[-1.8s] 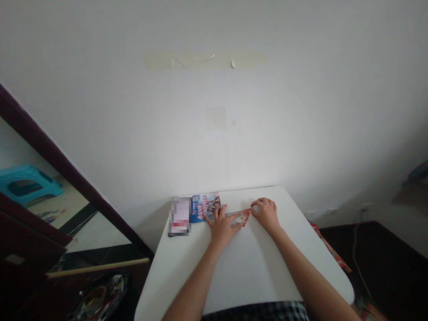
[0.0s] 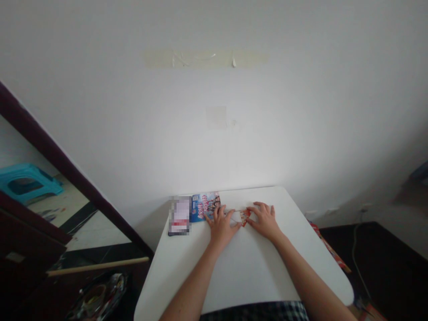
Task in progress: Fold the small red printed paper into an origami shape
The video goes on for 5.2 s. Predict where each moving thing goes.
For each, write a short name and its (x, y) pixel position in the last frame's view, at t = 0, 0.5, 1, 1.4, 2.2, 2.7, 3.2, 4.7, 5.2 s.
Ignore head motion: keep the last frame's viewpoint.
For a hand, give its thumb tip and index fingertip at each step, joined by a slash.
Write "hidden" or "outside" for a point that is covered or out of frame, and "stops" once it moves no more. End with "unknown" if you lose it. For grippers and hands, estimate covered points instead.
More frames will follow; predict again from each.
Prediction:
small red printed folded paper: (242, 217) (244, 217) (247, 205) (242, 209) (241, 215) stops
right hand: (248, 219)/(248, 209) (251, 213)/(248, 211) (254, 209)/(254, 211) (244, 222)/(246, 220) (246, 217)/(249, 216) (246, 215)/(245, 212) (250, 214)/(247, 208) (251, 219)/(245, 218) (248, 219)/(245, 216)

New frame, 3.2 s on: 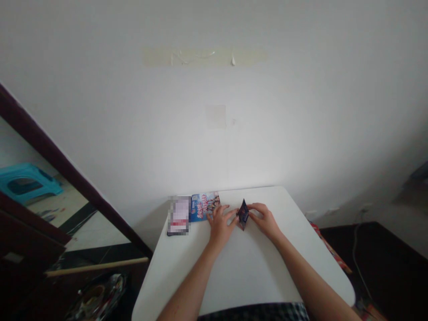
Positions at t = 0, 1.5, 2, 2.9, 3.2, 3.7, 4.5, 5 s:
left hand: (236, 218)/(237, 210) (239, 224)/(233, 212) (240, 223)/(233, 212) (242, 223)/(236, 209) (243, 223)/(238, 208) stops
right hand: (249, 213)/(246, 208) (251, 219)/(244, 217) (247, 219)/(245, 216) (247, 219)/(244, 216) (246, 218)/(244, 216) (248, 218)/(244, 216) (249, 217)/(246, 214) (250, 217)/(242, 211)

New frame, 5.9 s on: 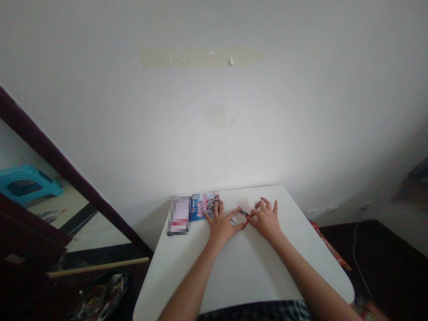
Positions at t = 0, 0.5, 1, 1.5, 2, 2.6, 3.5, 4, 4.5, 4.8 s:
right hand: (249, 216)/(251, 218) (246, 218)/(250, 211) (249, 214)/(249, 211) (251, 213)/(248, 211) (251, 214)/(248, 212) (251, 213)/(249, 208) (256, 214)/(251, 214) (255, 215)/(252, 217) (253, 214)/(251, 214) (251, 213)/(249, 214)

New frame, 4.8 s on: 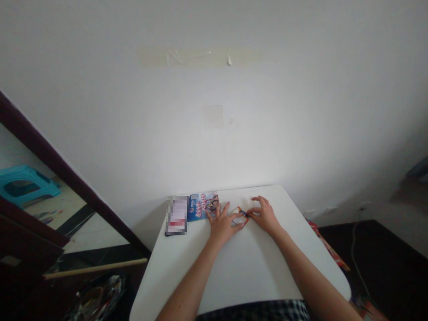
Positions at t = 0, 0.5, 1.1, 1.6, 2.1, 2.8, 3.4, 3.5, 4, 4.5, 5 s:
right hand: (250, 213)/(247, 214) (249, 212)/(245, 211) (249, 214)/(247, 214) (245, 211)/(241, 207) (245, 212)/(238, 205) (250, 214)/(242, 209) (252, 216)/(252, 218) (251, 213)/(251, 215) (244, 216)/(243, 212) (246, 216)/(242, 210) (243, 221)/(241, 211)

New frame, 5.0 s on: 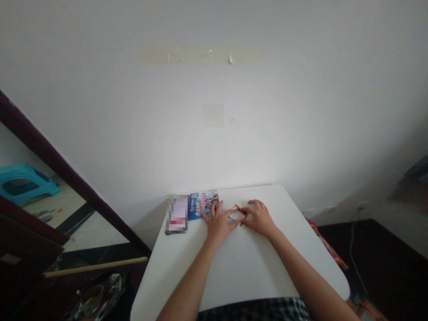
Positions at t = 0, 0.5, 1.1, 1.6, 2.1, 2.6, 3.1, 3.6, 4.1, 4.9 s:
left hand: (239, 221)/(235, 210) (233, 219)/(234, 211) (234, 219)/(234, 207) (234, 219)/(234, 206) (235, 219)/(234, 207) (234, 219)/(233, 208) (232, 217)/(231, 209) (233, 215)/(235, 206) (233, 215)/(234, 207) (229, 221)/(230, 213)

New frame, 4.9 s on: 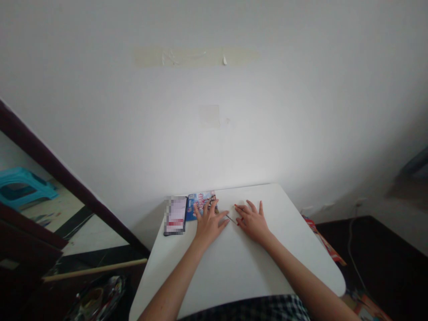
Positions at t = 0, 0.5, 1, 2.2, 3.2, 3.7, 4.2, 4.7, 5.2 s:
left hand: (228, 220)/(229, 213) (226, 223)/(226, 215) (232, 217)/(232, 207) (226, 223)/(226, 216) (232, 220)/(231, 211) (233, 221)/(231, 210) (234, 223)/(230, 210) (235, 227)/(232, 212) (236, 230)/(234, 215)
right hand: (238, 219)/(235, 207) (238, 219)/(235, 207) (239, 219)/(235, 208) (239, 219)/(235, 208) (252, 211)/(246, 209) (249, 214)/(245, 212) (247, 214)/(244, 212) (245, 214)/(242, 211) (244, 215)/(243, 215)

